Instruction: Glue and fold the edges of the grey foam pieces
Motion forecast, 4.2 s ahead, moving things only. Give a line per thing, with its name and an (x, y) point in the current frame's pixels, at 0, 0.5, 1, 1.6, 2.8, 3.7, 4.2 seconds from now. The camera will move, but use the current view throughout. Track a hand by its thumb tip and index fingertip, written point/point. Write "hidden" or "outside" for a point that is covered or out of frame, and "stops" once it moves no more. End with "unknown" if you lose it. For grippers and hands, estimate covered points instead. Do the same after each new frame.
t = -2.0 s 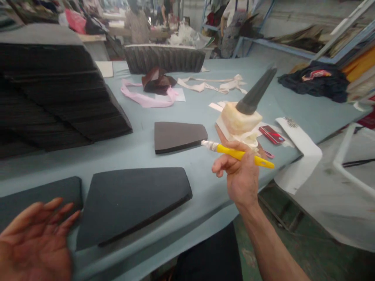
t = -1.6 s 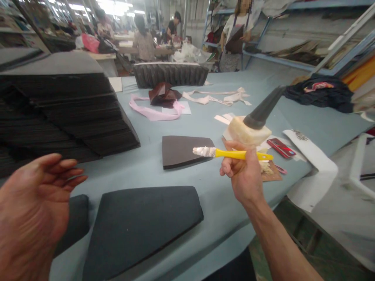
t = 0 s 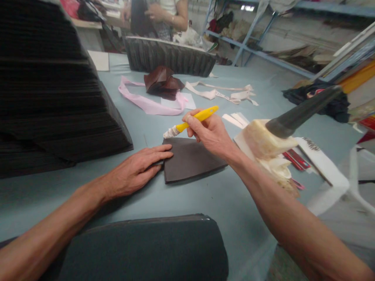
yellow-handled glue brush: (191, 121) (190, 125) (188, 125) (212, 128) (236, 144) (213, 167) (215, 167)
right hand: (184, 113)/(187, 129) (181, 119)/(185, 131) (175, 122)/(182, 132) (202, 124)/(204, 132) (223, 143)/(222, 148) (198, 174)/(201, 172) (198, 172)/(203, 172)

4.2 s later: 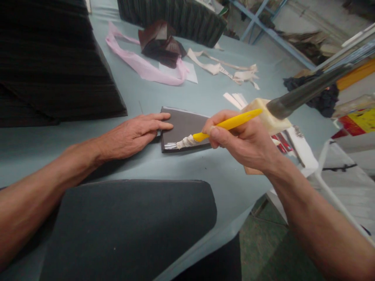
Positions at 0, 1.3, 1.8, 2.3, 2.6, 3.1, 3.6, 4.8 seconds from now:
yellow-handled glue brush: (218, 129) (262, 123) (240, 125) (271, 123) (261, 124) (272, 124) (235, 127) (231, 129)
left hand: (158, 133)/(173, 128) (162, 131)/(171, 128) (160, 133)/(172, 128) (161, 133)/(172, 128) (162, 134)/(173, 128) (163, 136)/(173, 128) (164, 133)/(172, 127) (169, 143)/(171, 128)
right hand: (202, 129)/(203, 137) (253, 120)/(253, 128) (229, 124)/(222, 134) (262, 119)/(257, 127) (253, 116)/(249, 126) (265, 115)/(260, 122) (225, 126)/(221, 124) (223, 125)/(221, 123)

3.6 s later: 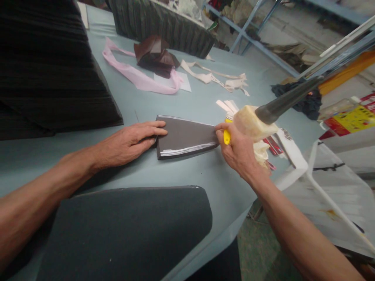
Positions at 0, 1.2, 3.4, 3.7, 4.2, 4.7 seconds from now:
left hand: (160, 141)/(167, 134) (165, 150)/(166, 135) unknown

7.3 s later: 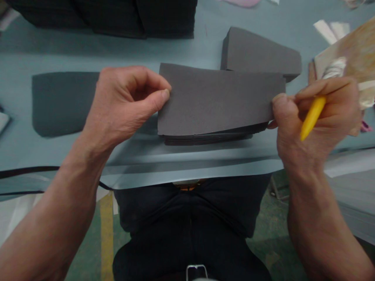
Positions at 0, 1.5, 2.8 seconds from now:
grey tapered foam piece: (219, 100) (212, 101) (212, 102)
left hand: (166, 97)/(171, 96) (168, 98)/(170, 94) (166, 97)/(164, 91)
right hand: (272, 101)/(293, 103) (273, 102)/(288, 104) (269, 102)/(285, 107)

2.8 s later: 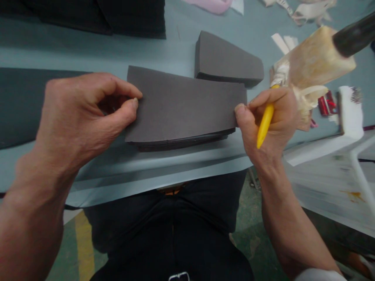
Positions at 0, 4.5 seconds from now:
left hand: (134, 102)/(134, 95) (202, 139)/(190, 111)
right hand: (235, 107)/(249, 111) (236, 115)/(244, 110)

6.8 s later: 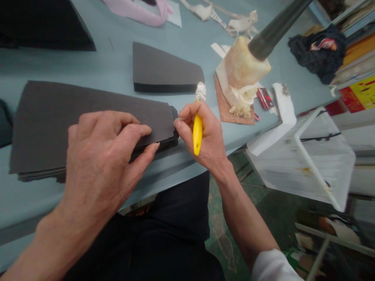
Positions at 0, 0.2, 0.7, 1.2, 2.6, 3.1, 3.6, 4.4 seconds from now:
yellow-handled glue brush: (199, 121) (200, 127) (204, 124) (199, 122) (193, 112) stops
left hand: (149, 141)/(147, 135) (149, 141)/(148, 136) (163, 141)/(161, 121) (160, 140)/(161, 127) (159, 138)/(163, 140) (162, 140)/(162, 143) stops
right hand: (172, 124)/(178, 119) (177, 128)/(181, 123) (181, 123)/(188, 121) (171, 118)/(183, 115) (168, 101)/(178, 103) (168, 100)/(176, 101) stops

